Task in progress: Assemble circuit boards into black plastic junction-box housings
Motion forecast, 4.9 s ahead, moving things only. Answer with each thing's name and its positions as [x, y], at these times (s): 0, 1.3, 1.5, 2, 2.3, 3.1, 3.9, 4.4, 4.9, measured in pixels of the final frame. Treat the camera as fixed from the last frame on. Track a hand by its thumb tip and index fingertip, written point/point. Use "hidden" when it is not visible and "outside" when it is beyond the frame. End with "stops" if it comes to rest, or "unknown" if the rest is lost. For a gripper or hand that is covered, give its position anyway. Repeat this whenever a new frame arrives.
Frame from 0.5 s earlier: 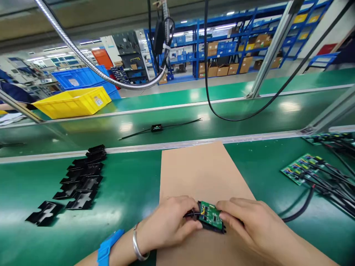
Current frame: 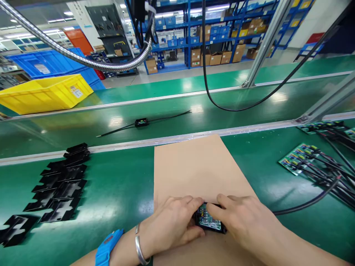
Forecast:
green circuit board with two black cables: [209, 217] [206, 219] [208, 218] [211, 217] [214, 218] [222, 230] [205, 220] stops
black plastic junction-box housing: [210, 222] [207, 221] [209, 218] [215, 219] [218, 220] [222, 230] [211, 219] [217, 222] [216, 220]
left hand: [202, 237]/[206, 204] [209, 239]/[205, 213] [207, 236]/[206, 207] [208, 225]/[205, 210] [206, 220]/[207, 211] [211, 224]/[209, 210] [190, 218]/[188, 223] [200, 208]/[192, 225] [202, 206]/[195, 225]
right hand: [227, 215]/[212, 213] [220, 213]/[213, 212] [217, 212]/[209, 204] [218, 214]/[212, 208] [225, 236]/[215, 213] [232, 241]/[223, 228] [212, 218]/[208, 219] [212, 222]/[209, 221] [211, 219]/[209, 219]

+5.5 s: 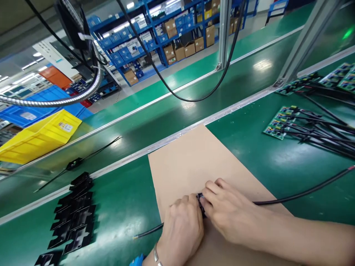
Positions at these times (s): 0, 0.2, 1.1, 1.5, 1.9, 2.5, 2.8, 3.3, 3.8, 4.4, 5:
green circuit board with two black cables: [202, 205] [205, 206] [210, 204] [210, 209] [212, 203] [212, 197] [211, 196] [210, 196] [207, 195] [209, 196] [210, 196]
black plastic junction-box housing: [202, 205] [205, 207] [210, 205] [211, 210] [212, 204] [210, 198] stops
left hand: [193, 207]/[196, 211] [194, 209]/[200, 206] [194, 208]/[201, 197] [196, 205]/[200, 206] [197, 212]/[203, 206] [216, 217]/[222, 206] [213, 213]/[221, 207] [215, 213]/[221, 207] [208, 218]/[218, 208] [208, 214]/[219, 202] [207, 214]/[215, 210]
right hand: [213, 216]/[210, 211] [212, 213]/[211, 208] [214, 206]/[211, 204] [205, 205]/[201, 195] [211, 193]/[216, 186] [240, 203]/[236, 205] [235, 196]/[225, 203] [233, 204]/[222, 196] [231, 196]/[221, 195] [233, 191]/[224, 196] [233, 188]/[222, 192]

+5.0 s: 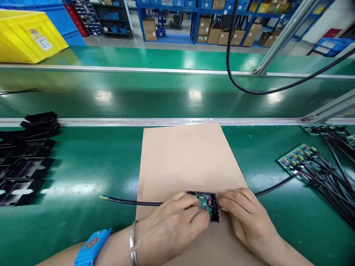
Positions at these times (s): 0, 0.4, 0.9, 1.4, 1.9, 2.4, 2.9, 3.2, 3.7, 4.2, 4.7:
green circuit board with two black cables: [205, 203] [203, 202] [204, 200] [203, 197] [202, 202] [195, 202] [204, 202] [205, 199] [202, 202] [189, 124] [128, 102]
black plastic junction-box housing: [204, 205] [202, 202] [204, 202] [204, 199] [202, 203] [195, 203] [204, 203] [206, 202] [202, 203] [189, 125] [128, 103]
left hand: [197, 224]/[206, 221] [199, 225]/[205, 222] [198, 225]/[215, 213] [195, 215]/[210, 202] [178, 217]/[189, 181] [189, 220]/[192, 189] [191, 221]/[196, 190] [203, 227]/[216, 206] [174, 217]/[185, 188] [151, 122]/[151, 123] outside/[13, 174]
right hand: [232, 205]/[219, 205] [219, 209]/[217, 204] [228, 207]/[220, 203] [228, 205]/[219, 204] [225, 215]/[221, 195] [196, 228]/[193, 203] [233, 216]/[225, 200] [227, 213]/[220, 198] [242, 206]/[234, 189] [242, 119]/[235, 119] [146, 138]/[141, 136]

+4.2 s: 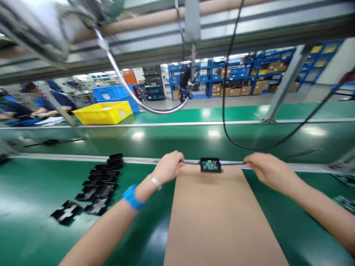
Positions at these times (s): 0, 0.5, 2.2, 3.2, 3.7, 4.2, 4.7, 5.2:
green circuit board with two black cables: [210, 165] [124, 144] stops
black plastic junction-box housing: [210, 166] [124, 145] stops
bunch of black plastic housings: hidden hidden outside outside [224, 217] [225, 220] [225, 223] [226, 226]
panel of circuit boards with cables: [346, 205] [346, 205] [346, 205] [346, 205] [346, 205] [326, 219] hidden outside
left hand: [184, 162]/[184, 163] [99, 199]/[109, 189] outside outside [221, 227]/[221, 201] [276, 214]/[263, 196] unknown
right hand: [251, 164]/[247, 163] [178, 174]/[175, 172] unknown

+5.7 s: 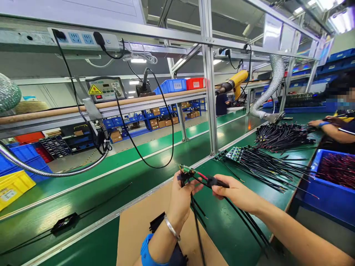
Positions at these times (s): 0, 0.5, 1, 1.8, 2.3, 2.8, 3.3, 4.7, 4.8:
panel of circuit boards with cables: [187, 172] [171, 204] [179, 251] hidden hidden [173, 243] [165, 240] stops
left hand: [196, 183]/[190, 174] [165, 234]/[168, 216] outside/[185, 265] outside unknown
right hand: [209, 188]/[213, 192] [217, 211]/[220, 198] [169, 235]/[170, 232] unknown

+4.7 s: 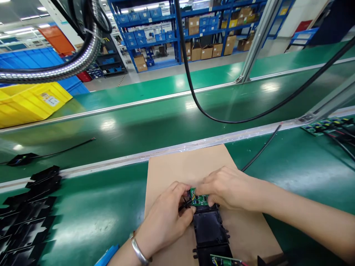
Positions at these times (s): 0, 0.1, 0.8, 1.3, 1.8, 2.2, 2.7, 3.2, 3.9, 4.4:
green circuit board with two black cables: [199, 198] [199, 198] [195, 202] [197, 204] [198, 200] [198, 207] [197, 208] [195, 204] [199, 204] [208, 200]
left hand: [190, 209]/[193, 196] [190, 209]/[192, 197] [191, 212]/[195, 196] [184, 210]/[185, 209] [188, 203]/[187, 211] [183, 203]/[185, 206] [184, 207]/[186, 209] [182, 207]/[187, 212] [194, 214]/[196, 215] [199, 222]/[213, 207]
right hand: [209, 199]/[204, 200] [209, 199]/[201, 197] [204, 206]/[203, 201] [200, 201]/[201, 203] [202, 203]/[209, 206] [198, 205]/[201, 204] [199, 204]/[201, 207] [199, 213]/[199, 206] [202, 204]/[203, 199] [230, 201]/[229, 201]

